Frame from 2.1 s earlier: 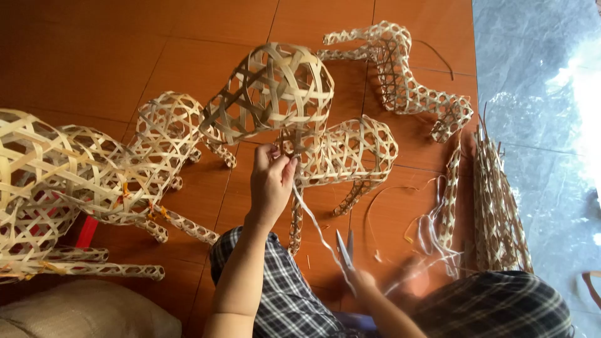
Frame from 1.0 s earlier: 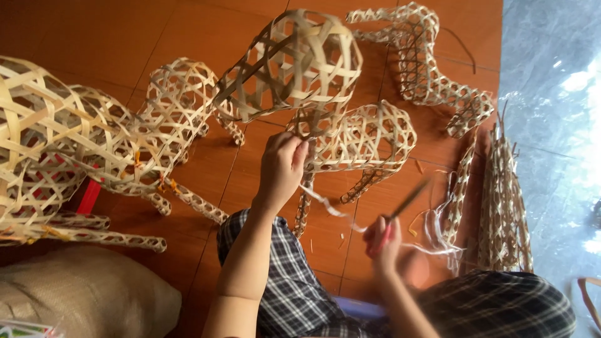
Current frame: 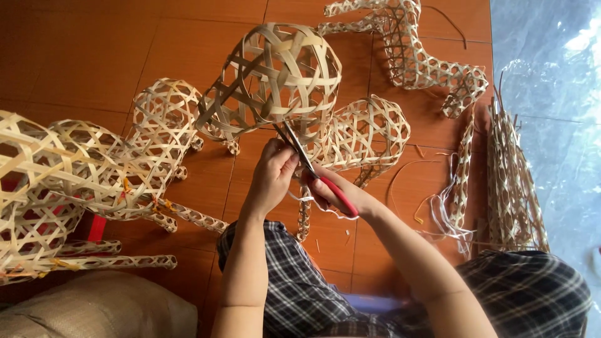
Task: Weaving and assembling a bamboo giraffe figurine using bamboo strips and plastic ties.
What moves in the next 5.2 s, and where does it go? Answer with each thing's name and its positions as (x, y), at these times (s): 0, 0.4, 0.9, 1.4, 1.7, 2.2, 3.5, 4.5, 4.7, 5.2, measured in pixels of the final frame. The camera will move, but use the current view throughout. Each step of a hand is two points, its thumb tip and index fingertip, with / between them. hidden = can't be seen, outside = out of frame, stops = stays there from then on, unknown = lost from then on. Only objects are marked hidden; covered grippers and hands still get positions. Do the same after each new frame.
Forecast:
woven bamboo giraffe figure: (308, 115) (304, 117) (301, 125) (296, 114) (290, 119) (270, 109) (283, 97) (426, 104) (455, 135) (469, 144)
red-handled scissors: (315, 173) (336, 207) (374, 244) stops
woven bamboo leg tube: (463, 169) (463, 169) (463, 169) (473, 165) (464, 158) (506, 159) (303, 179) (322, 187) (365, 165) (327, 178)
white plastic tie string: (324, 207) (389, 233) (362, 274) stops
left hand: (298, 153)/(301, 155) (306, 168)/(303, 169) (298, 159)/(294, 158) (294, 151)/(287, 155) (287, 147)/(282, 148) (285, 141)/(286, 141) (291, 133)/(302, 141) (359, 184)/(363, 169) (371, 177)/(371, 151) (385, 180)/(385, 166)
right hand: (316, 183)/(303, 186) (321, 220)/(327, 196) (376, 242)/(377, 243) (448, 216)/(464, 216) (444, 208)/(462, 211) (536, 206)/(519, 193) (346, 239)/(342, 228) (426, 131)/(423, 131) (466, 147)/(466, 136) (455, 161)/(455, 152)

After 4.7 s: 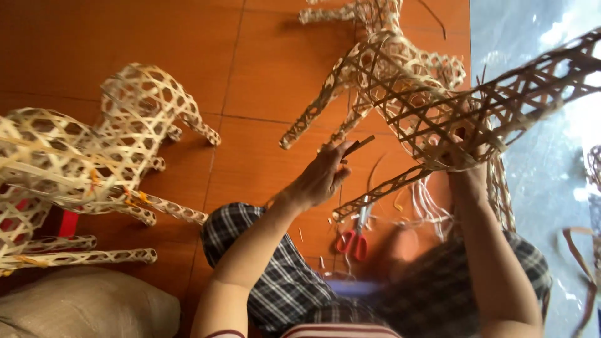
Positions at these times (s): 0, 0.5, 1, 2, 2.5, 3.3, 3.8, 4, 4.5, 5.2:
woven bamboo giraffe figure: (437, 122) (452, 131) (434, 118) (419, 119) (410, 122) (428, 115) (436, 113) (433, 106) (411, 107) (385, 138)
woven bamboo leg tube: (338, 157) (353, 145) (313, 146) (255, 157) (243, 156) (318, 125) (428, 121) (433, 127) (411, 129) (362, 137)
left hand: (350, 168)/(349, 141) (365, 170)/(365, 155) (369, 160)/(363, 159) (361, 152)/(347, 139) (366, 153)/(354, 136) (365, 160)/(356, 154) (374, 154)/(368, 146) (367, 153)/(362, 154) (358, 142)/(361, 146) (336, 124)/(343, 142)
right hand: (448, 135)/(449, 123) (437, 149)/(437, 139) (432, 147)/(441, 135) (422, 148)/(437, 134) (412, 151)/(423, 138) (432, 146)/(435, 139) (428, 138)/(430, 132) (423, 139)/(435, 124) (409, 161)/(411, 158) (419, 136)/(410, 130)

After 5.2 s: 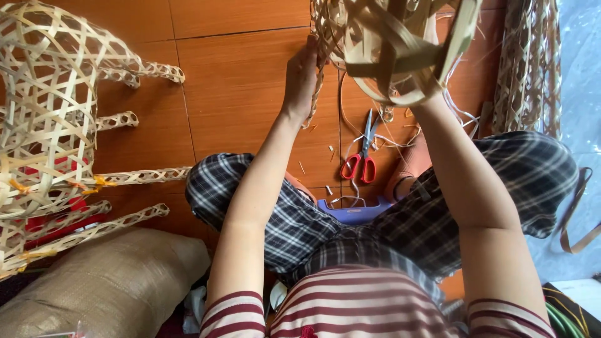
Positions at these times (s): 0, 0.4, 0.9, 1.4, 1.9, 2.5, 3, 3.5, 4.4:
woven bamboo giraffe figure: (385, 42) (394, 26) (395, 39) (397, 45) (400, 41) (395, 25) outside outside (381, 8)
woven bamboo leg tube: (316, 84) (317, 79) (319, 75) (327, 56) (320, 81) (319, 77) (313, 100) (309, 117) (319, 108)
left hand: (311, 41)/(326, 64) (315, 34)/(326, 58) (318, 37)/(327, 63) (322, 36)/(341, 48) (323, 39)/(335, 49) (322, 33)/(335, 45) (317, 48)/(332, 58) (313, 66)/(326, 79) (321, 57)/(340, 57)
right hand: (432, 30)/(419, 22) (387, 32)/(389, 36) (430, 28)/(432, 9) (409, 49)/(415, 25) (446, 123)/(459, 98) (374, 41)/outside (374, 10)/outside outside outside

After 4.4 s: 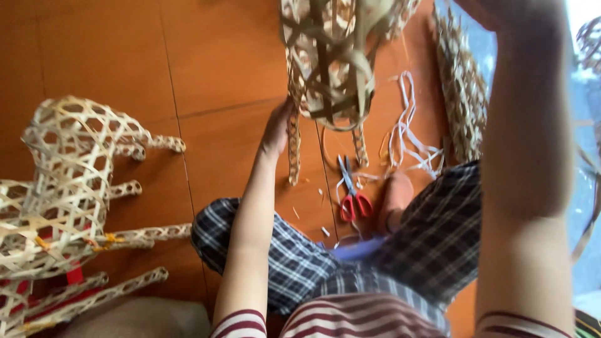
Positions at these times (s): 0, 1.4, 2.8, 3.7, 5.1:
woven bamboo giraffe figure: (329, 61) (248, 80) (244, 82) (251, 73) (266, 95)
woven bamboo leg tube: (294, 141) (287, 172) (278, 188) (289, 187) (303, 188)
white plastic tie string: (356, 228) (366, 173) (375, 117) (335, 168) (327, 125)
left hand: (288, 100)/(305, 99) (267, 121)/(275, 127) (268, 133)/(277, 135) (283, 144)/(279, 143) (287, 136)/(295, 140)
right hand: (398, 30)/(380, 15) (360, 168)/(361, 164) (327, 151)/(322, 137) (388, 57)/(394, 41) (329, 128)/(332, 126)

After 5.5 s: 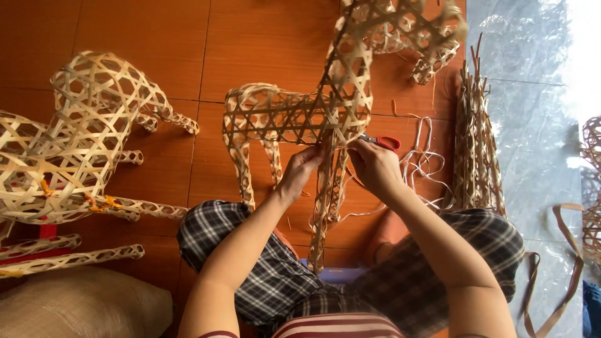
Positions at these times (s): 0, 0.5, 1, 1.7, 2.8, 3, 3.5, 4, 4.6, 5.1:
woven bamboo giraffe figure: (329, 103) (340, 103) (341, 99) (329, 108) stops
woven bamboo leg tube: (321, 202) (325, 208) (325, 210) (332, 214) stops
white plastic tie string: (346, 150) (340, 149) (336, 152) (330, 169) (330, 164) (327, 180) (324, 178) (337, 167) (330, 179) (323, 184)
left hand: (323, 154)/(330, 161) (324, 159)/(335, 145) (320, 159)/(324, 166) (331, 162)/(330, 167) (332, 162)/(327, 163) (331, 159)/(333, 159) (337, 162)/(331, 167) (341, 159)/(335, 164) (324, 159)/(322, 159) (338, 165)/(336, 171)
right hand: (352, 150)/(354, 147) (344, 151)/(339, 151) (344, 158)/(340, 159) (334, 172)/(332, 152) (342, 166)/(339, 157) (346, 163)/(344, 157) (343, 163)/(344, 155) (339, 167)/(337, 153) (346, 161)/(349, 157) (347, 158)/(348, 156)

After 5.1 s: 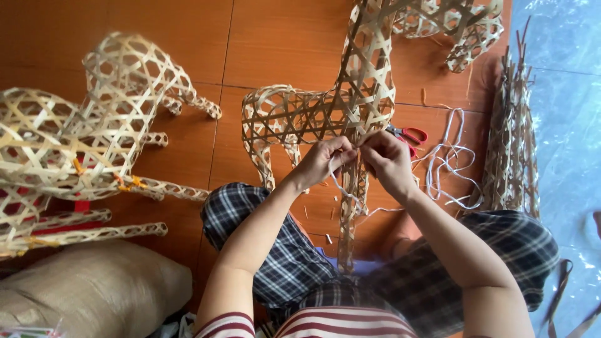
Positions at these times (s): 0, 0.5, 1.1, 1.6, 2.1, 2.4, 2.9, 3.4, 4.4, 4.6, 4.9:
red-handled scissors: (402, 136) (402, 136) (402, 136) (402, 136) (402, 136) (402, 136) (402, 136) (402, 136) (441, 143) (469, 172) (405, 189)
white plastic tie string: (338, 174) (343, 170) (361, 150) (353, 146) (348, 156) (351, 154) (352, 145) (342, 160) (339, 171) stops
left hand: (355, 155)/(352, 161) (356, 154)/(363, 152) (355, 151)/(356, 150) (347, 144)/(349, 132) (350, 149)/(345, 132) (353, 156)/(349, 149) (341, 148)/(341, 154) (343, 150)/(347, 154) (341, 149)/(341, 153) (342, 145)/(342, 152) (340, 144)/(341, 154)
right hand: (365, 148)/(366, 146) (357, 161)/(364, 154) (375, 146)/(370, 136) (357, 160)/(351, 146) (350, 156)/(352, 151) (359, 147)/(353, 147) (367, 148)/(371, 143) (362, 163)/(355, 158) (435, 148)/(446, 153) (456, 156)/(449, 161) (407, 201)/(398, 200)

